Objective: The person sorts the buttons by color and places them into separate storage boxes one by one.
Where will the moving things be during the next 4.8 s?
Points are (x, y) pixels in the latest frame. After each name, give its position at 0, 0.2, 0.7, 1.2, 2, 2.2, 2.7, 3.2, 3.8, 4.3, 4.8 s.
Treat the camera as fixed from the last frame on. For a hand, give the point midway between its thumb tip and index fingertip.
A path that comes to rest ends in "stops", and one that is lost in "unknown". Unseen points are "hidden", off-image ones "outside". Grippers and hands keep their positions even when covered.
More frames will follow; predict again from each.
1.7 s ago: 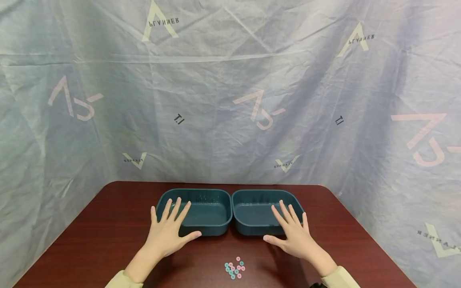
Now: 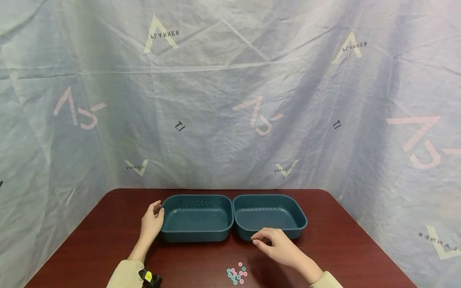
small pink button: (240, 264) (240, 264) (240, 264) (240, 264) (240, 264) (240, 265) (240, 264) (241, 260) (238, 248) (239, 239) (239, 231)
right hand: (253, 242) (249, 246) (244, 252) (241, 258) (239, 265) (239, 265) (239, 266) (241, 259) (238, 249) (239, 240) (239, 232)

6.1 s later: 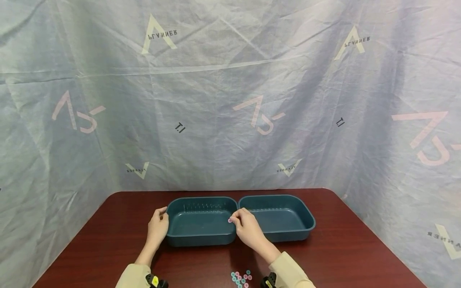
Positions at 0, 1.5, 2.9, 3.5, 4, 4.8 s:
small pink button: (230, 221) (217, 219) (215, 227) stops
right hand: (231, 220) (218, 219) (214, 215) (221, 222) (232, 235) (239, 254)

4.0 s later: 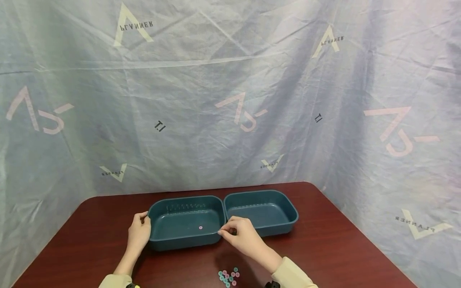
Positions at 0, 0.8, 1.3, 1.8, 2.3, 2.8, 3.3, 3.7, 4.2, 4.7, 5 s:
small pink button: (225, 272) (225, 272) (225, 272) (225, 272) (224, 271) (225, 271) (227, 264) (226, 249) (219, 234) (213, 228) (211, 226)
right hand: (218, 235) (226, 253) (224, 263) (224, 270) (223, 272) (223, 272) (227, 262) (226, 248) (219, 234) (213, 227) (210, 225)

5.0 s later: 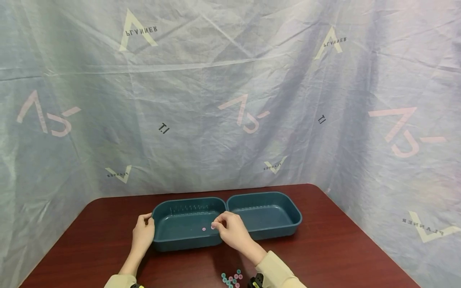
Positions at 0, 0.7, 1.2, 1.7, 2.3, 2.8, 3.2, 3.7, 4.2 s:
small pink button: (213, 227) (207, 221) (202, 222) (199, 222) (195, 222) (194, 221) (194, 220) (194, 232) (194, 232)
right hand: (213, 226) (207, 221) (201, 221) (199, 221) stops

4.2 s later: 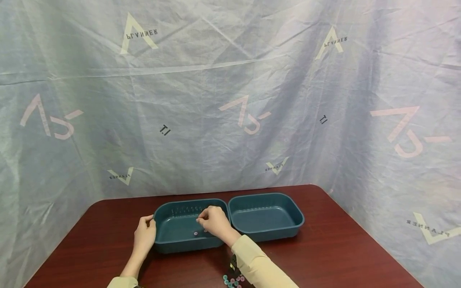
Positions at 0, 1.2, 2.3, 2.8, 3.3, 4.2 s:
right hand: (197, 221) (207, 224) (215, 239) (218, 249) (221, 256) (227, 265)

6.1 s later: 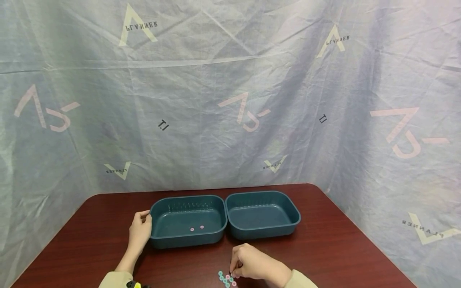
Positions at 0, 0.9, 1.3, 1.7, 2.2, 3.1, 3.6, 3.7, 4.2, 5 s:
small pink button: (233, 274) (232, 266) (232, 259) (231, 249) (227, 237) (220, 227) (216, 222) (216, 222) (215, 219) (214, 216)
right hand: (232, 275) (232, 265) (231, 259) (231, 249) (227, 237) (220, 226) (216, 221) (216, 221) (214, 219) (214, 215)

